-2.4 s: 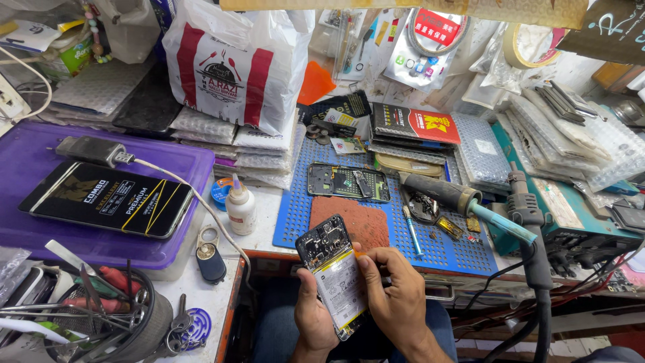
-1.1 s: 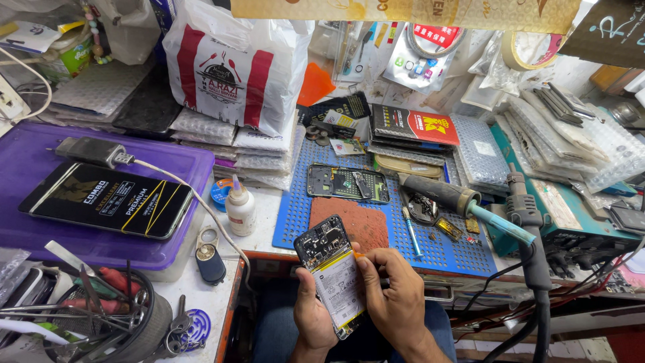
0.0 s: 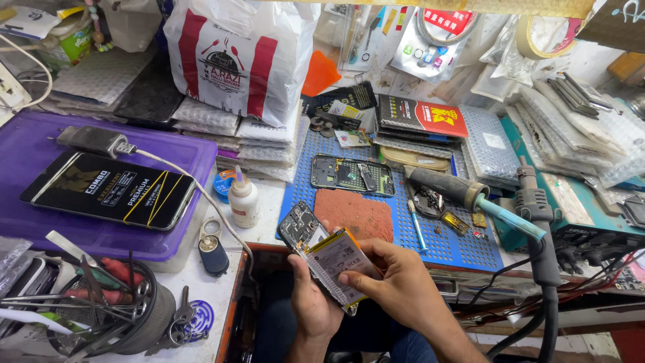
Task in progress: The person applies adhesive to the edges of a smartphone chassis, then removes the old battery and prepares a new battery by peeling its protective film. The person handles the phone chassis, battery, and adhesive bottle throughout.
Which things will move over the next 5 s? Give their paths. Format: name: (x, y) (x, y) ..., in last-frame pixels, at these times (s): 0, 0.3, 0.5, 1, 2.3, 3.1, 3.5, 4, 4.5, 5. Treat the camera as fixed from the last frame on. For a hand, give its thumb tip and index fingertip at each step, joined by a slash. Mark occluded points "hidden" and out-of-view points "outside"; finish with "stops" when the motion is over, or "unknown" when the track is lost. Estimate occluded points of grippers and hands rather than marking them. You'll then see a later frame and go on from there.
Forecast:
opened smartphone chassis: (316, 252) (317, 253) (319, 253) (320, 259) (340, 263) (346, 275) (344, 274) (346, 272) (351, 289) (344, 274)
white phone battery with yellow edges and orange tab: (345, 267) (348, 265) (349, 270) (302, 311) (361, 288) (356, 280) (353, 282) (352, 277) (351, 286) (350, 279)
white adhesive bottle with purple nozzle: (244, 202) (244, 202) (244, 202) (244, 202) (244, 202) (244, 202) (244, 202) (244, 202) (244, 202) (283, 173)
left hand: (288, 259)/(323, 227) (297, 262)/(303, 223) (296, 266)/(305, 227) (276, 268)/(314, 225) (307, 265)/(349, 239) (311, 249)/(357, 240) (314, 249)/(355, 241) (311, 242)/(353, 234) (310, 245)/(347, 232) (295, 240)/(342, 229)
right hand: (343, 280)/(340, 254) (350, 281)/(352, 257) (352, 287)/(354, 265) (304, 341)/(307, 324) (342, 293)/(340, 274) (348, 274)/(363, 223) (360, 260)/(371, 233) outside/(193, 359) (257, 233)/(278, 172) (282, 200)/(286, 151)

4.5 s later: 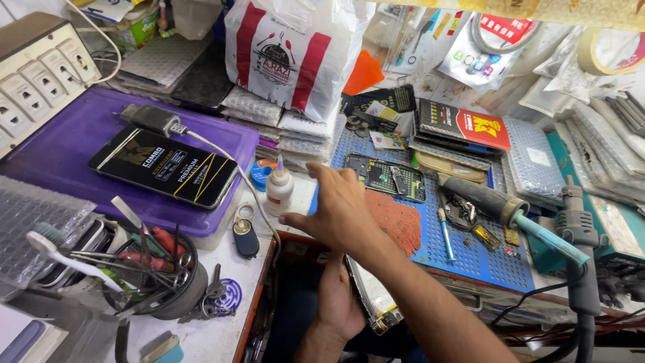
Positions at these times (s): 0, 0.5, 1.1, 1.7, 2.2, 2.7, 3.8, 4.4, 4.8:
opened smartphone chassis: (374, 290) (368, 275) (371, 280) (371, 281) (370, 280) (371, 281) (364, 268) stops
white phone battery with yellow edges and orange tab: (374, 287) (374, 280) (377, 288) (377, 288) (376, 287) (375, 286) (372, 274) (371, 276) (376, 279)
white adhesive bottle with purple nozzle: (279, 190) (324, 168) (407, 200) (404, 201) (401, 220) (369, 225) hidden (183, 350) (183, 350)
left hand: (337, 242)/(374, 233) (323, 235)/(371, 229) (317, 233)/(387, 246) (318, 234)/(389, 245) (317, 234)/(384, 243) (319, 237)/(374, 237) (322, 237)/(371, 230) (321, 240)/(370, 231) (325, 241)/(376, 237)
right hand: (287, 224)/(313, 167) (318, 194)/(328, 147) (417, 231)/(387, 204) (412, 231)/(381, 209) (410, 255)/(378, 232) (375, 247)/(366, 210) (379, 238)/(395, 226) (366, 271)/(378, 249) (365, 272)/(363, 259)

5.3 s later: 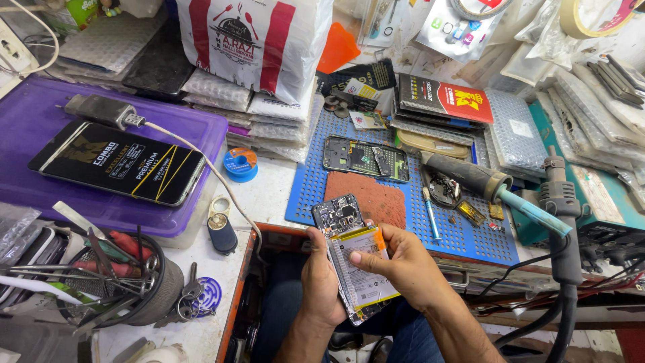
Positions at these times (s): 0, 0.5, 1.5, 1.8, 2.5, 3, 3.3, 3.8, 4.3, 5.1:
right hand: (353, 258)/(349, 242) (356, 259)/(354, 244) (356, 257)/(353, 241) (353, 259)/(355, 238) (354, 299)/(356, 248) (352, 293)/(358, 230) (355, 291)/(357, 236) (354, 294)/(357, 237) stops

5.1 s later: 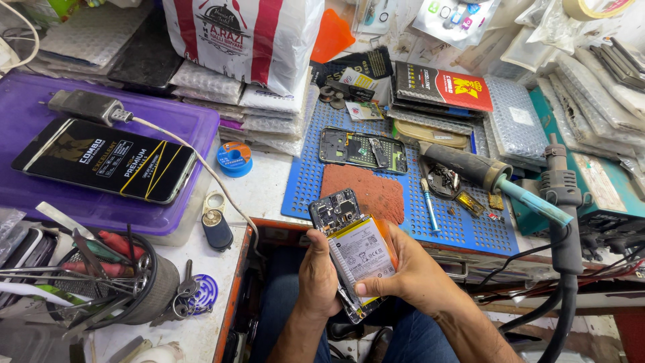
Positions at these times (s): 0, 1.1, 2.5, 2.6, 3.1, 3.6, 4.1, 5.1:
opened smartphone chassis: (348, 254) (346, 249) (347, 247) (348, 258) (356, 268) (356, 269) (360, 272) (366, 270)
white phone battery with yellow edges and orange tab: (364, 261) (365, 256) (360, 254) (369, 267) (365, 275) (365, 276) (370, 279) (375, 274)
white adhesive bottle with purple nozzle: (157, 356) (157, 356) (255, 330) (335, 258) (397, 220) (395, 221) (395, 193) (365, 211)
left hand: (309, 233)/(353, 220) (304, 232)/(354, 216) (293, 225)/(343, 214) (294, 220)/(356, 215) (302, 216)/(378, 223) (304, 218)/(379, 222) (307, 219)/(383, 228) (314, 226)/(371, 223)
right hand: (357, 291)/(357, 232) (363, 273)/(363, 230) (215, 355)/(224, 287) (325, 282)/(331, 238) (406, 246)/(379, 225) (403, 247)/(376, 226) (409, 218)/(379, 193) (367, 248)/(372, 204)

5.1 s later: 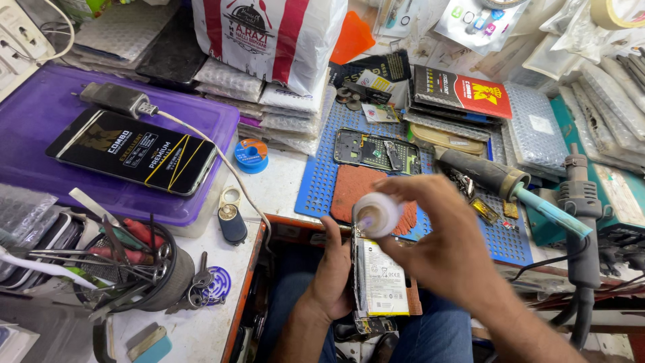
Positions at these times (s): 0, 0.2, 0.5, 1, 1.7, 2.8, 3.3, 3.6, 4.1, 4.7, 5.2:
opened smartphone chassis: (375, 272) (374, 270) (372, 266) (363, 256) (360, 252) (361, 256) (360, 258) (359, 258) (359, 259) (359, 259) (350, 248)
white phone battery with yellow edges and orange tab: (384, 277) (384, 276) (382, 274) (371, 264) (375, 266) (378, 273) (381, 275) (383, 275) (386, 276) (388, 277) (377, 276)
white adhesive bottle with purple nozzle: (377, 214) (230, 336) hidden hidden hidden hidden hidden hidden hidden hidden hidden
left hand: (325, 226)/(382, 226) (327, 220)/(387, 230) (328, 220)/(388, 225) (321, 228)/(376, 224) (323, 231)/(374, 221) (326, 226)/(379, 228) (324, 227)/(377, 227) (323, 227)/(374, 225) (322, 226)/(377, 227) (323, 226)/(379, 228) (319, 228)/(368, 219)
right hand: (377, 251)/(385, 207) (208, 358)/(202, 297) (258, 334)/(258, 284) (381, 265)/(399, 243) (370, 263)/(372, 249) (371, 264)/(373, 233) (376, 266)/(378, 233) (376, 266)/(379, 233) (378, 268)/(380, 233) (379, 269)/(380, 233) (369, 283)/(374, 244)

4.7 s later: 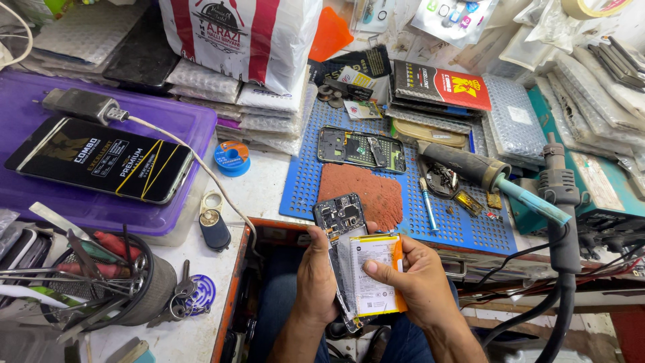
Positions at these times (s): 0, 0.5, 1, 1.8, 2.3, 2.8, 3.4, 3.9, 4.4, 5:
opened smartphone chassis: (346, 259) (337, 248) (345, 255) (346, 258) (353, 249) (356, 251) (358, 258) stops
white phone battery with yellow edges and orange tab: (377, 275) (366, 274) (370, 273) (371, 273) (374, 261) (376, 270) (382, 274) (384, 275) stops
left hand: (308, 227)/(365, 226) (304, 229)/(354, 218) (313, 225)/(362, 223) (316, 226)/(368, 229) (312, 230)/(365, 219) (357, 253)/(372, 239) (358, 257)/(374, 236) (356, 261)/(374, 233) (354, 260)/(375, 231) (349, 257)/(374, 231)
right hand: (367, 267)/(367, 231) (357, 282)/(361, 242) (358, 291)/(369, 229) (362, 295)/(370, 229) (362, 279)/(369, 235) (364, 285)/(367, 248) (367, 287)/(367, 259) (369, 290)/(369, 258) (372, 290)/(372, 258) (375, 287)/(375, 256)

